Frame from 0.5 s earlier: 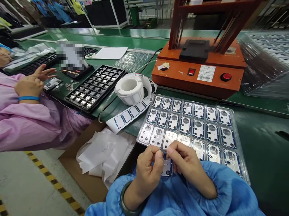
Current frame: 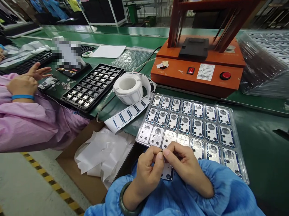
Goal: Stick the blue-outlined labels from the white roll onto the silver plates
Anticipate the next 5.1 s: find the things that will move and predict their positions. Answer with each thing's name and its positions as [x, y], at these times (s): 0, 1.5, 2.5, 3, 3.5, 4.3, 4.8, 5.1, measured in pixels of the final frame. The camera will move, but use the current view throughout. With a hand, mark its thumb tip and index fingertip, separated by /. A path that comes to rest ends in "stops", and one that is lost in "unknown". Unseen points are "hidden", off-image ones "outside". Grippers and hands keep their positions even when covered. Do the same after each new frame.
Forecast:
silver plate: [166, 168] [158, 150] [183, 146] [183, 148] [183, 148] hidden hidden hidden
white label roll with trailing strip: [128, 88] [128, 88] [128, 88] [128, 88] [129, 91] [135, 90] [132, 87] [133, 87]
left hand: [161, 154]/[163, 161] [150, 141]/[152, 146] [180, 136]/[180, 143] [170, 143]/[173, 137] [119, 127]/[107, 123] [117, 130]/[108, 127] [111, 129]/[108, 127] [113, 127]/[110, 126]
right hand: [163, 150]/[169, 161] [162, 159]/[164, 156] [198, 146]/[196, 142] unknown

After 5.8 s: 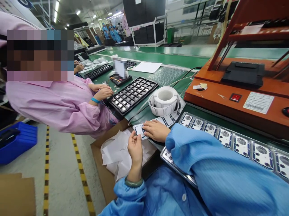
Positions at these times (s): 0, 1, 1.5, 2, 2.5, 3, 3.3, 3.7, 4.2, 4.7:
blue-outlined label: [140, 130] [140, 130] [144, 130] [146, 132] [147, 134] [141, 133] [158, 135] [189, 154] [210, 163] [200, 169]
left hand: [140, 134]/[135, 131] [138, 133]/[137, 134] [144, 137]/[142, 137] [145, 138]/[144, 139] [144, 141]/[143, 143] [134, 137]/[136, 135] [152, 140]/[152, 138] [183, 158]/[184, 156] [199, 167]/[198, 166] [194, 170]/[194, 170]
right hand: [144, 134]/[141, 130] [146, 133]/[143, 129] [146, 133]/[143, 129] [146, 130]/[144, 129] [147, 131]/[143, 130] [145, 126]/[145, 126] [173, 131]/[173, 136] [200, 170]/[198, 168] [223, 182]/[222, 191] [208, 182]/[208, 191]

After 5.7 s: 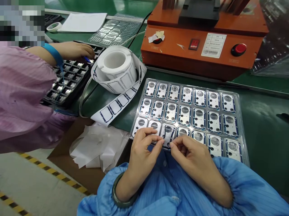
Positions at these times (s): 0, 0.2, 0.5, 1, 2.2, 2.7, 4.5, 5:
left hand: [160, 140]/[161, 140] [160, 140]/[162, 140] [160, 140]/[162, 140] [159, 140]/[161, 140] [159, 139]/[161, 139] [158, 138]/[160, 138] [158, 145]/[161, 141] [158, 147]/[160, 141]

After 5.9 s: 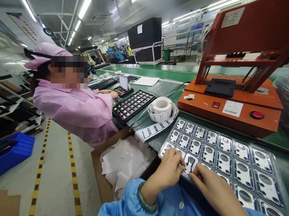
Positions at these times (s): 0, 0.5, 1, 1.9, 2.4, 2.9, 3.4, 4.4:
silver plate: [190, 165] [192, 162] [182, 147] [179, 150] [178, 151] [177, 153] [177, 153] [173, 156]
blue-outlined label: [190, 165] [192, 162] [182, 147] [179, 151] [178, 151] [177, 153] [177, 153] [173, 156]
left hand: [182, 168]/[186, 167] [183, 164]/[186, 165] [173, 152]/[172, 152] [173, 151]/[174, 147] [174, 152]/[175, 151] [173, 155]/[175, 152] [173, 154]/[174, 152] [167, 152]/[169, 153]
right hand: [192, 174]/[195, 181] [193, 171]/[196, 178] [186, 159]/[185, 161] [184, 161]/[184, 163] [183, 163]/[182, 165] [183, 163]/[182, 165] [184, 163]/[182, 166] [180, 166]/[180, 170]

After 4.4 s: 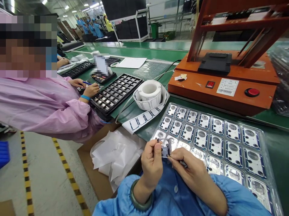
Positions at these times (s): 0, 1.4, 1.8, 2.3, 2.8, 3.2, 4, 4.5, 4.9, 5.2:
silver plate: [164, 148] [163, 153] [168, 158] [176, 167] [176, 168] [171, 158] [168, 162] [169, 162] [170, 161] [165, 155]
blue-outlined label: [164, 148] [164, 153] [169, 158] [176, 167] [177, 169] [171, 158] [168, 162] [169, 162] [170, 161] [165, 155]
left hand: [157, 145]/[159, 144] [154, 146]/[156, 149] [160, 146]/[161, 154] [170, 153]/[170, 160] [170, 152]/[171, 160] [167, 150]/[168, 152] [167, 151]/[167, 158] [162, 151]/[170, 156] [162, 151]/[169, 154] [156, 147]/[163, 147]
right hand: [173, 159]/[172, 163] [172, 163]/[172, 159] [174, 160]/[176, 166] [177, 153]/[182, 166] [174, 154]/[180, 168] [170, 156]/[178, 168] [169, 161]/[176, 172] [171, 160]/[178, 171] [173, 157]/[177, 172] [172, 169]/[175, 175]

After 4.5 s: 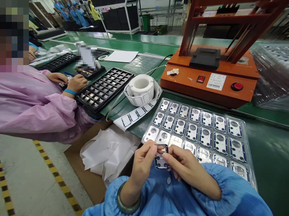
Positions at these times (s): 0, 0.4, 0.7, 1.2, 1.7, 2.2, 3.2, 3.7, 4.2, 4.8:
silver plate: [162, 157] [163, 156] [158, 150] [157, 149] [163, 145] [163, 146] [175, 146] [176, 149] stops
blue-outlined label: [162, 157] [163, 156] [158, 150] [157, 149] [163, 145] [163, 146] [175, 146] [176, 149] stops
left hand: [154, 147]/[162, 151] [155, 147]/[162, 149] [149, 143]/[156, 143] [148, 142]/[154, 140] [158, 151]/[162, 153] [161, 149]/[160, 156] [169, 151]/[170, 144] [131, 136]/[128, 130] [129, 124]/[120, 120] [125, 128]/[114, 124]
right hand: [164, 155]/[170, 165] [166, 152]/[170, 166] [165, 164]/[168, 169] [167, 159]/[165, 166] [170, 149]/[171, 156] [169, 150]/[170, 158] [193, 151]/[190, 155] unknown

